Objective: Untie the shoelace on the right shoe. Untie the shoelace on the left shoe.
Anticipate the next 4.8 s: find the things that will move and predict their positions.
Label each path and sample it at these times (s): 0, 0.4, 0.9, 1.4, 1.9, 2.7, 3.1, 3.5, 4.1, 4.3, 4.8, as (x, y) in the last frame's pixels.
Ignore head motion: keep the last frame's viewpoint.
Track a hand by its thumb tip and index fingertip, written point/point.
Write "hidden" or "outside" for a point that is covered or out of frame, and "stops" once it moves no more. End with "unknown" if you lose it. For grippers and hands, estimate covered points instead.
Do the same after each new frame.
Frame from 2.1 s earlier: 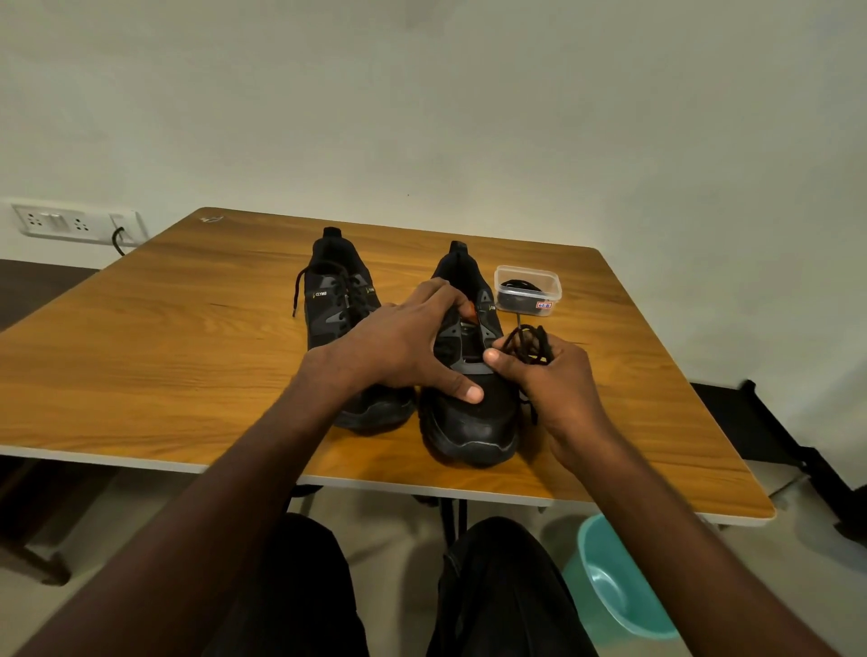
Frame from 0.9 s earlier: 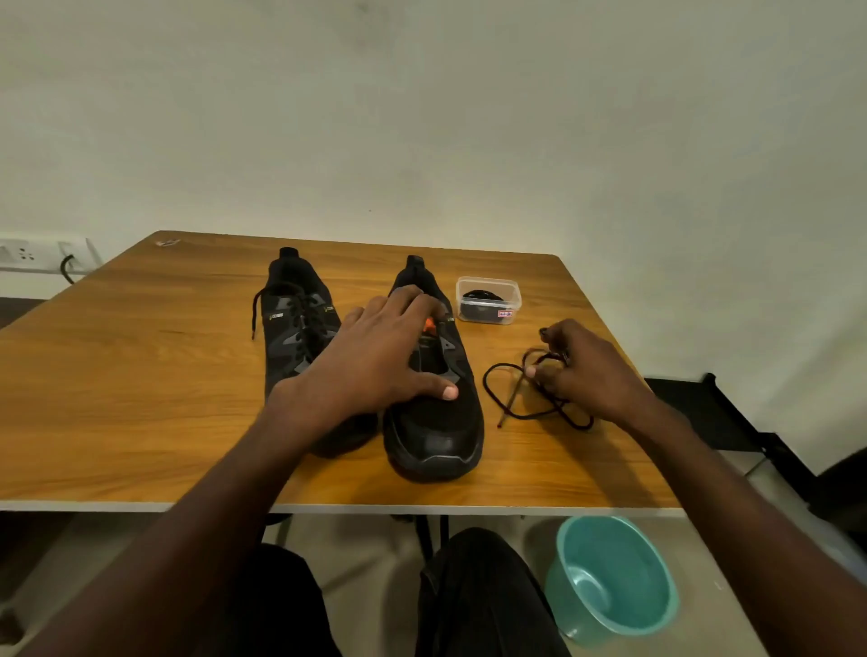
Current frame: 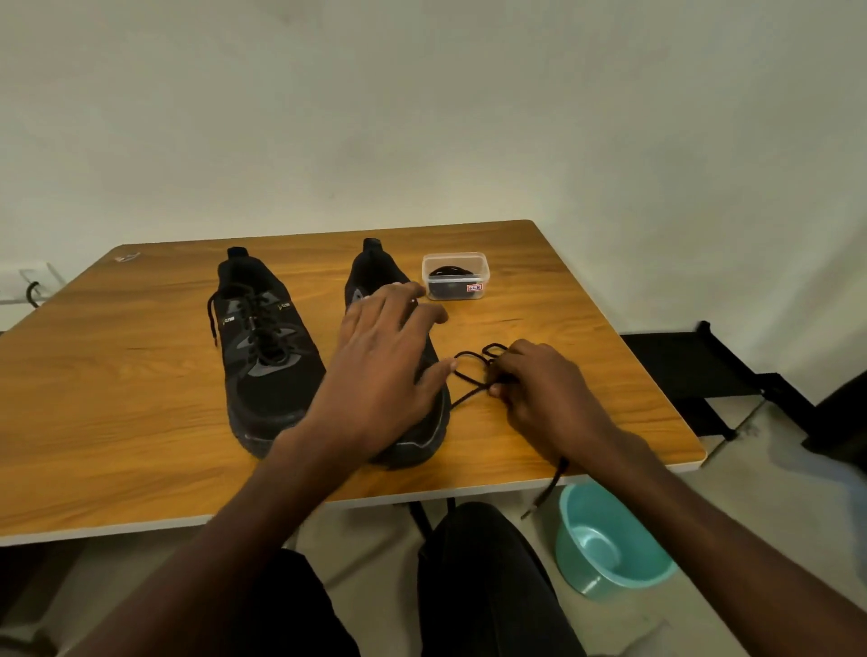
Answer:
black shoelace: (488, 368) (601, 391) (738, 437) (651, 496) (590, 537) (590, 537) (590, 537) hidden hidden hidden hidden
black shoelace: (260, 325) (260, 325) (260, 325) (260, 325) (260, 325) (260, 325) (260, 325) (260, 325) (260, 325) (260, 325) (285, 321)
black sneaker: (267, 355) (267, 355) (267, 355) (267, 355) (267, 355) (267, 355) (267, 355) (289, 360) (297, 371) (289, 376) (287, 378)
left hand: (458, 363)/(449, 309) (683, 460)/(621, 336) (754, 415)/(750, 419) (680, 479)/(676, 470) (629, 496)/(636, 481) (812, 413)/(810, 378) (527, 277)/(538, 251) (234, 321)/(223, 292) (238, 332)/(229, 299) (227, 294)/(234, 273) (265, 300)/(282, 287)
right hand: (492, 386)/(484, 372) (612, 364)/(601, 353) (782, 431)/(776, 417) (686, 504)/(676, 497) (658, 512)/(644, 501) (817, 381)/(795, 372) (565, 255)/(545, 256) (357, 316)/(362, 288) (350, 311)/(351, 280) (261, 309)/(282, 297) (294, 294)/(297, 303)

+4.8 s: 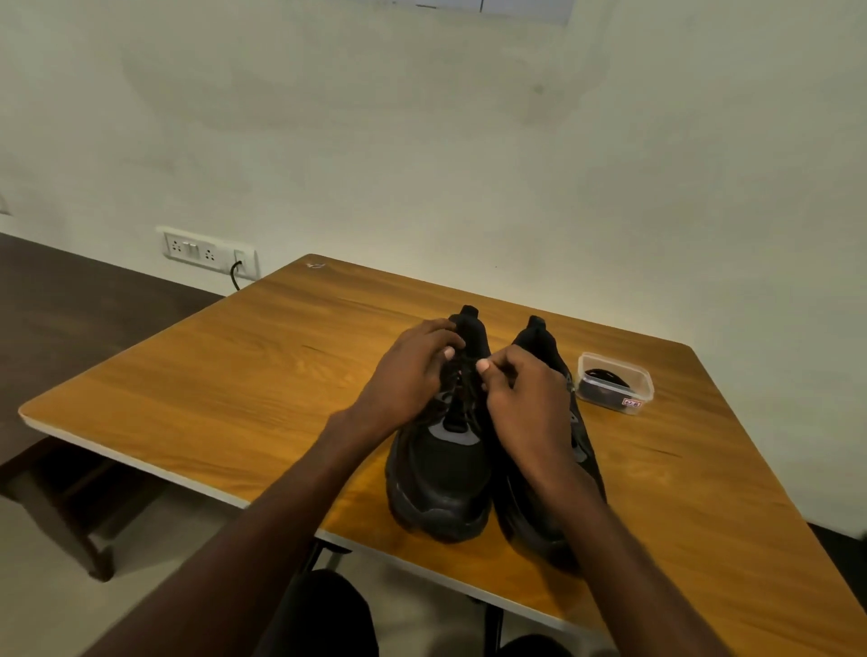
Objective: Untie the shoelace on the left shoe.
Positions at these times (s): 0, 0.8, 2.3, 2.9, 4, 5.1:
black shoelace: (462, 379) (464, 356) (458, 385) (466, 383) (475, 380) (477, 393)
left hand: (446, 352)/(462, 344) (407, 304)/(418, 312) (457, 359)/(466, 354) (446, 349)/(451, 338) (449, 369)/(461, 356) (455, 364)/(466, 355)
right hand: (484, 360)/(482, 368) (534, 341)/(522, 343) (481, 354)/(479, 331) (481, 367)/(483, 358) (627, 295)/(605, 295) (566, 385)/(567, 349)

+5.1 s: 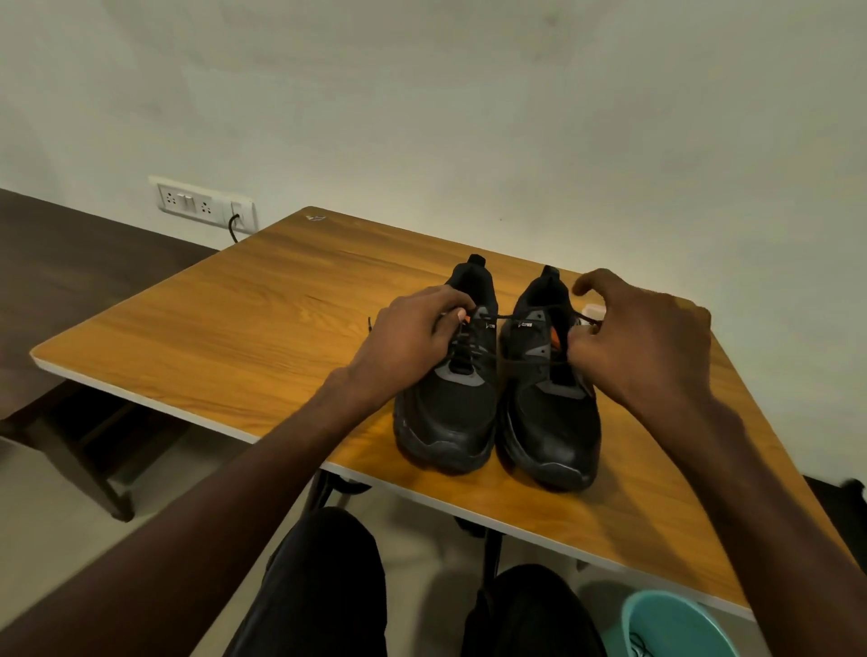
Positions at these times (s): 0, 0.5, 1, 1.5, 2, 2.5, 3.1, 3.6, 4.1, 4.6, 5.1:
black shoelace: (485, 332) (474, 336) (464, 334) (465, 332) (463, 335) (463, 335) (439, 308) (426, 296) (430, 288) (449, 331) (432, 313)
left hand: (461, 309)/(472, 301) (462, 308)/(469, 299) (456, 307)/(464, 295) (455, 300)/(459, 303) (448, 297)/(451, 311) (447, 297)/(455, 304) (426, 254)/(434, 260) (386, 227)/(401, 236) (403, 244)/(408, 250) (443, 305)/(441, 307) (406, 249)/(418, 256)
right hand: (573, 327)/(575, 293) (452, 365)/(474, 292) (458, 358)/(479, 282) (456, 364)/(486, 280) (457, 368)/(488, 282) (458, 371)/(495, 272) (461, 372)/(495, 276) (459, 374)/(494, 279) (459, 375)/(491, 283) (459, 371)/(490, 284) (458, 373)/(488, 290)

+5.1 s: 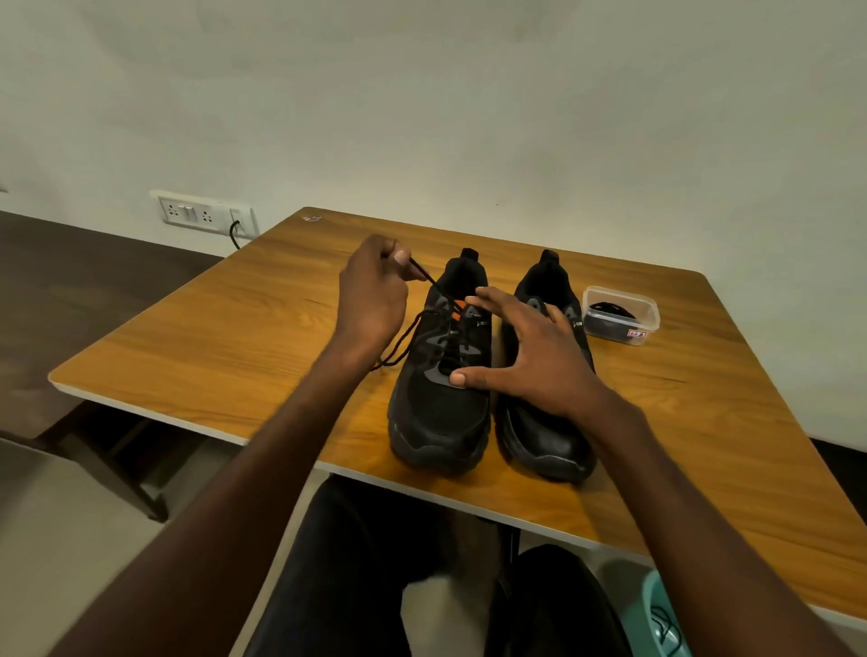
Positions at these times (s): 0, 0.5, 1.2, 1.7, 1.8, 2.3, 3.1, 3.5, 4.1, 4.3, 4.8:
black shoelace: (425, 312) (417, 314) (457, 336) (461, 318) (461, 318) (462, 307) (460, 311) (460, 312) (460, 311) (462, 313) (475, 302)
black sneaker: (444, 371) (441, 369) (447, 373) (454, 357) stops
left hand: (395, 250)/(408, 256) (401, 259)/(415, 271) (451, 286)/(460, 292) (445, 274)/(460, 282) (446, 275)/(459, 281) (439, 267)/(454, 280) (442, 270)/(452, 279) (440, 268)/(448, 278) (440, 267)/(451, 279) (442, 269)/(454, 281) (461, 282)/(462, 290)
right hand: (453, 372)/(481, 284) (455, 374)/(476, 284) (456, 370)/(461, 291) (460, 291)/(460, 282) (458, 288)/(463, 286) (479, 273)/(477, 280) (461, 279)/(462, 281) (465, 270)/(469, 256) (467, 275)/(456, 271) (474, 271)/(468, 276) (530, 232)/(518, 243)

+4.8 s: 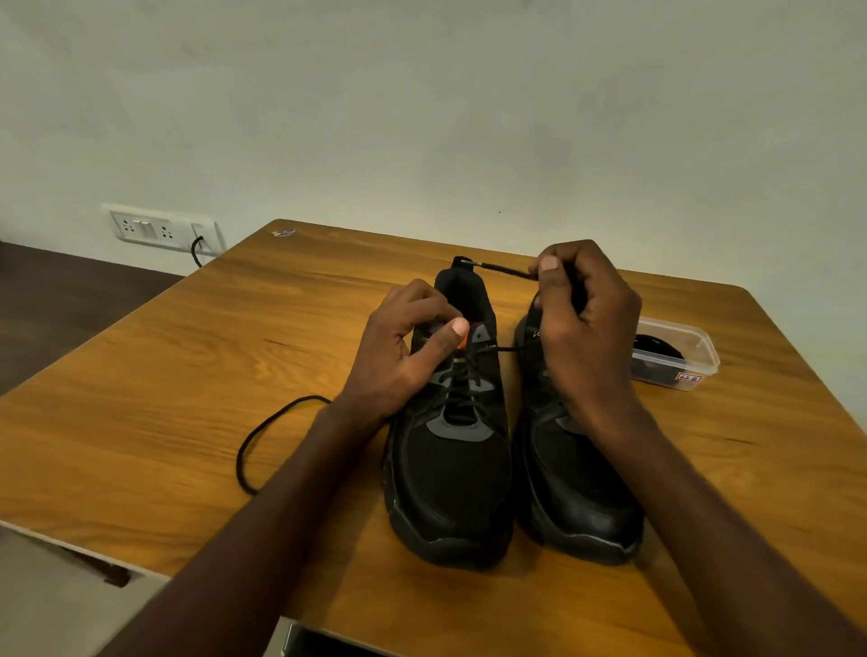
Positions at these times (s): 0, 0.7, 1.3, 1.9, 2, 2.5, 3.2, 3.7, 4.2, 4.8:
black shoelace: (481, 352) (448, 346) (448, 338) (444, 341) (436, 338) (439, 342) (445, 343) (435, 334) (381, 363) (446, 357)
black sneaker: (452, 420) (448, 399) (446, 383) (447, 384) (445, 385) (441, 386) (441, 384) (441, 384) (436, 383) (443, 388)
left hand: (460, 323)/(461, 333) (449, 312)/(444, 322) (442, 314)/(440, 310) (427, 306)/(430, 310) (406, 290)/(416, 301) (437, 311)/(439, 299) (443, 321)/(441, 306) (397, 295)/(414, 301) (348, 315)/(335, 283) (428, 317)/(441, 293)
right hand: (555, 257)/(538, 270) (433, 360)/(449, 284) (424, 389)/(459, 255) (424, 391)/(464, 263) (424, 389)/(462, 262) (425, 388)/(460, 264) (422, 389)/(462, 265) (423, 390)/(458, 269) (438, 348)/(439, 296) (453, 335)/(442, 316)

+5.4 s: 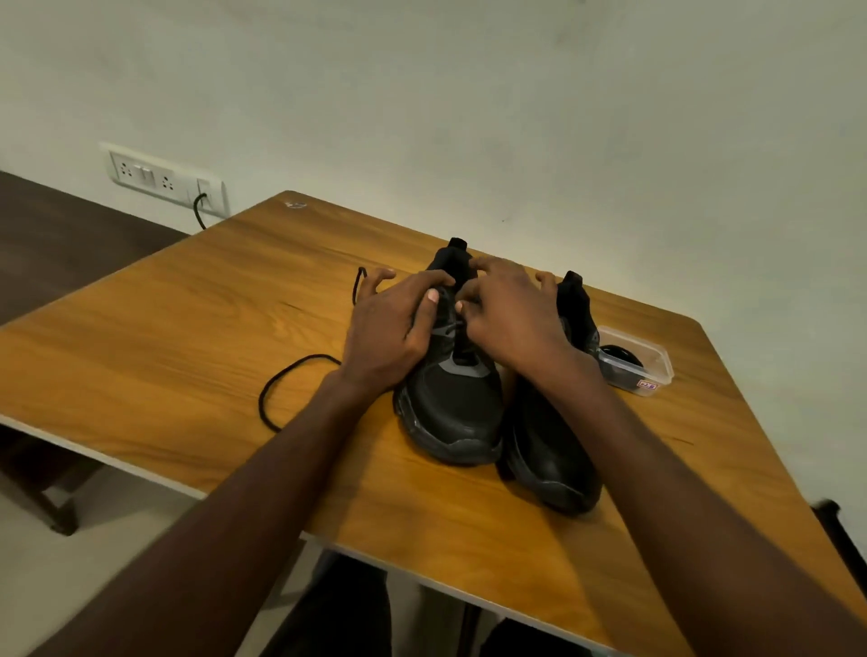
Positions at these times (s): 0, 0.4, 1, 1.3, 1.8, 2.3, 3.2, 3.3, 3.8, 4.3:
black shoelace: (461, 339) (466, 324) (467, 330) (497, 299) (483, 313) (475, 332) (513, 292) (502, 293) (523, 311) (481, 341)
black sneaker: (451, 363) (451, 365) (463, 364) (464, 364) (468, 364) stops
left hand: (431, 288)/(446, 276) (434, 289)/(449, 274) (433, 294)/(444, 277) (453, 312)/(446, 277) (463, 315)/(451, 278) (467, 320)/(453, 281) (466, 318)/(453, 280) (466, 318)/(453, 279) (464, 317)/(452, 281) (472, 326)/(476, 316)
right hand: (459, 300)/(451, 298) (480, 278)/(468, 279) (461, 297)/(452, 283) (538, 272)/(522, 264) (498, 272)/(487, 271) (475, 291)/(467, 284) (561, 275)/(578, 242) (509, 294)/(509, 241) (571, 245)/(554, 238) (498, 329)/(499, 287)

